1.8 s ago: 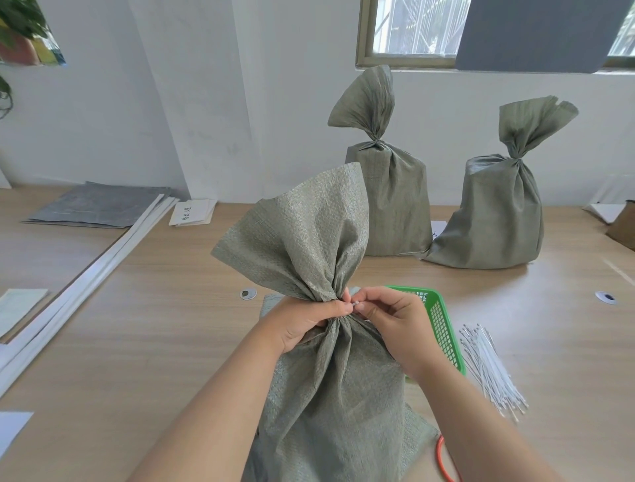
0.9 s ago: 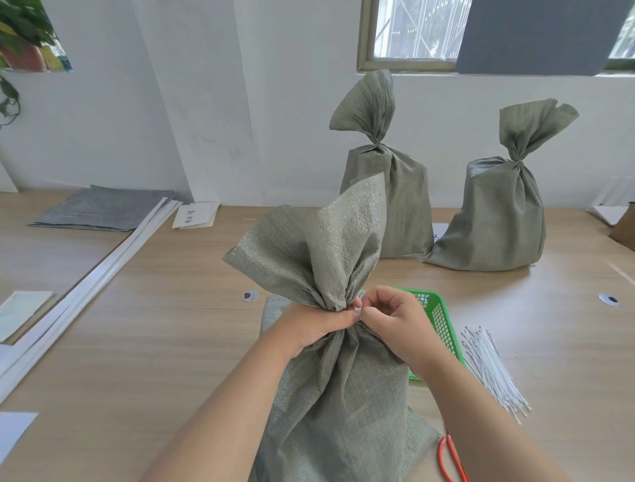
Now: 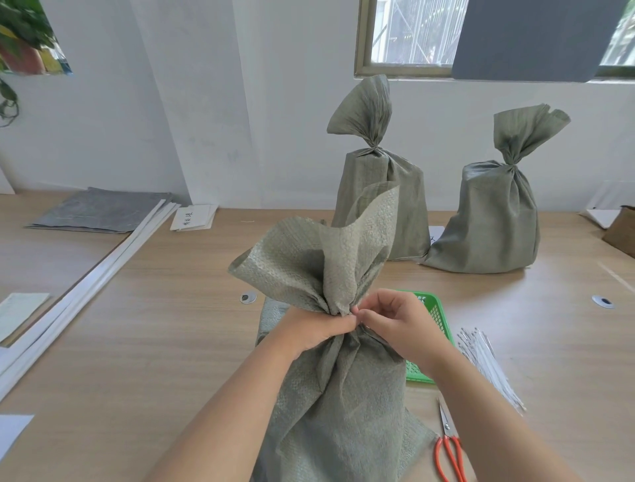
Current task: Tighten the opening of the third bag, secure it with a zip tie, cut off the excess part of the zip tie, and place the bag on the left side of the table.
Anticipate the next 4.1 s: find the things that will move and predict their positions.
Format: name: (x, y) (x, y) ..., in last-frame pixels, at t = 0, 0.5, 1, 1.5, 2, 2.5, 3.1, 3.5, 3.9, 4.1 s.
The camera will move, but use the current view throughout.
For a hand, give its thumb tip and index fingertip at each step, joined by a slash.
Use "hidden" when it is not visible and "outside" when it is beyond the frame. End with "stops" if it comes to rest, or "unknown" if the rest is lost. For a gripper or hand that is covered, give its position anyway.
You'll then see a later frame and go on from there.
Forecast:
gray-green woven sack: (332, 373) (334, 369) (331, 368) (332, 368) (331, 371) (333, 374) (339, 365) (344, 356) (349, 353) (349, 350)
white zip tie: (352, 313) (367, 312) (364, 311) (348, 311) (356, 316) (352, 318) (364, 315) (368, 304) stops
left hand: (363, 318)/(357, 313) (351, 313)/(346, 312) (352, 316)/(348, 313) (350, 323)/(354, 305) (357, 316)/(353, 297) (358, 322)/(353, 307) (350, 312)/(340, 316) (352, 306)/(338, 316) (354, 303)/(341, 311) (353, 301)/(341, 308)
right hand: (355, 311)/(358, 319) (381, 310)/(381, 317) (384, 310)/(384, 317) (354, 315)/(365, 319) (371, 316)/(387, 327) (362, 324)/(383, 330) (374, 323)/(381, 326) (395, 325)/(399, 317) (418, 377)/(418, 364) (436, 416)/(433, 399)

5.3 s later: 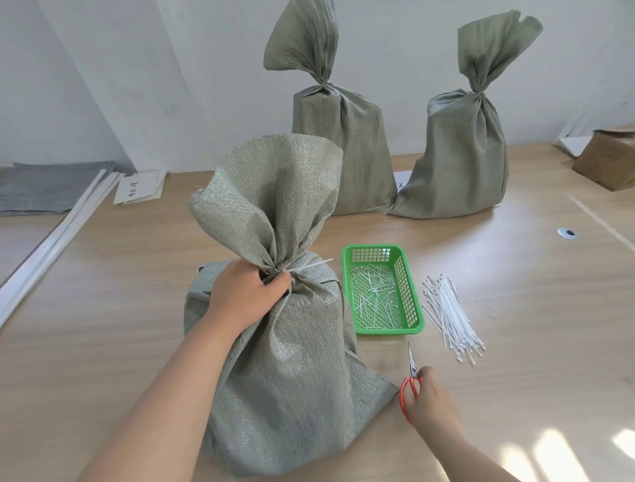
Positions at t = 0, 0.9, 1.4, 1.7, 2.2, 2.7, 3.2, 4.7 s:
gray-green woven sack: (282, 323) (273, 324) (266, 324) stops
white zip tie: (300, 267) (296, 261) (294, 257) (294, 258) (288, 252) (290, 253) (281, 259) (273, 263)
red-handled scissors: (413, 383) (366, 292) (309, 314) (299, 310) (297, 305) (300, 304) (301, 312) (403, 399)
left hand: (285, 271)/(275, 281) (278, 265)/(274, 251) (272, 259)/(269, 243) (273, 259)/(268, 246) (269, 255)/(266, 240) (272, 257)/(267, 245) (276, 259)/(268, 244) (267, 261)/(263, 240)
right hand: (410, 387)/(417, 385) (349, 276)/(363, 279) (289, 296)/(318, 306) (280, 293)/(309, 304) (277, 291)/(307, 301) (279, 290)/(309, 302) (280, 297)/(306, 308) (406, 403)/(410, 400)

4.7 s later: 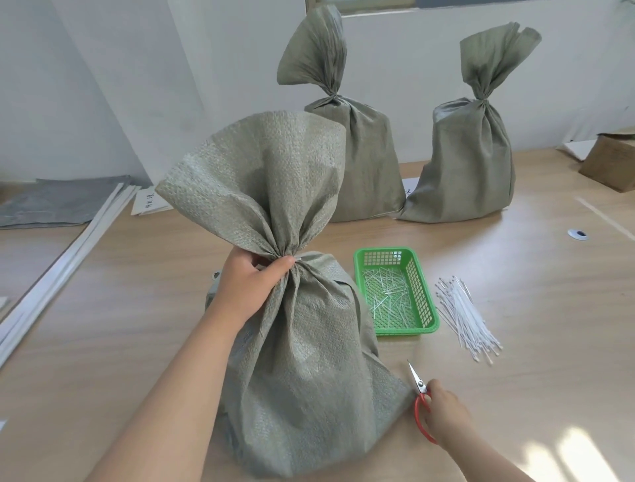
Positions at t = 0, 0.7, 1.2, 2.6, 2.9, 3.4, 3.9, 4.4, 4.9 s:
gray-green woven sack: (293, 313) (294, 316) (304, 328) (320, 291) (451, 248) outside outside outside outside
white zip tie: (296, 258) (292, 263) (306, 290) (340, 228) (472, 170) outside outside outside outside
left hand: (290, 257)/(286, 237) (288, 260)/(288, 249) (299, 289)/(297, 269) (238, 302)/(243, 266) (371, 248)/(336, 228) (567, 156)/(529, 150) outside outside outside
right hand: (424, 402)/(429, 399) (426, 399)/(427, 383) (338, 302)/(326, 276) (367, 324)/(361, 283) (530, 278)/(494, 226) outside outside outside outside

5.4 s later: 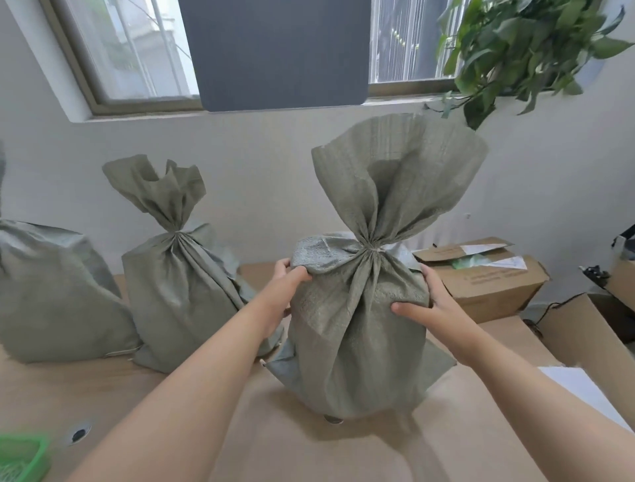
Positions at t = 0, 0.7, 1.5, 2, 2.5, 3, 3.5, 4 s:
gray-green woven sack: (365, 286) (358, 272) (355, 265) (361, 276) (362, 284) (364, 286) (363, 292) (365, 284)
white zip tie: (372, 248) (366, 239) (359, 224) (370, 249) (371, 259) (373, 261) (375, 268) (376, 257)
left hand: (310, 274)/(302, 262) (313, 269)/(306, 256) (319, 272)/(307, 253) (330, 255)/(309, 260) (321, 274)/(312, 248) (320, 276)/(317, 250) (318, 279)/(317, 255) (324, 263)/(330, 251)
right hand: (393, 306)/(405, 262) (379, 284)/(389, 253) (381, 273)/(391, 248) (386, 295)/(395, 268) (392, 291)/(403, 267) (395, 274)/(400, 255) (390, 287)/(391, 269) (391, 273)/(393, 256)

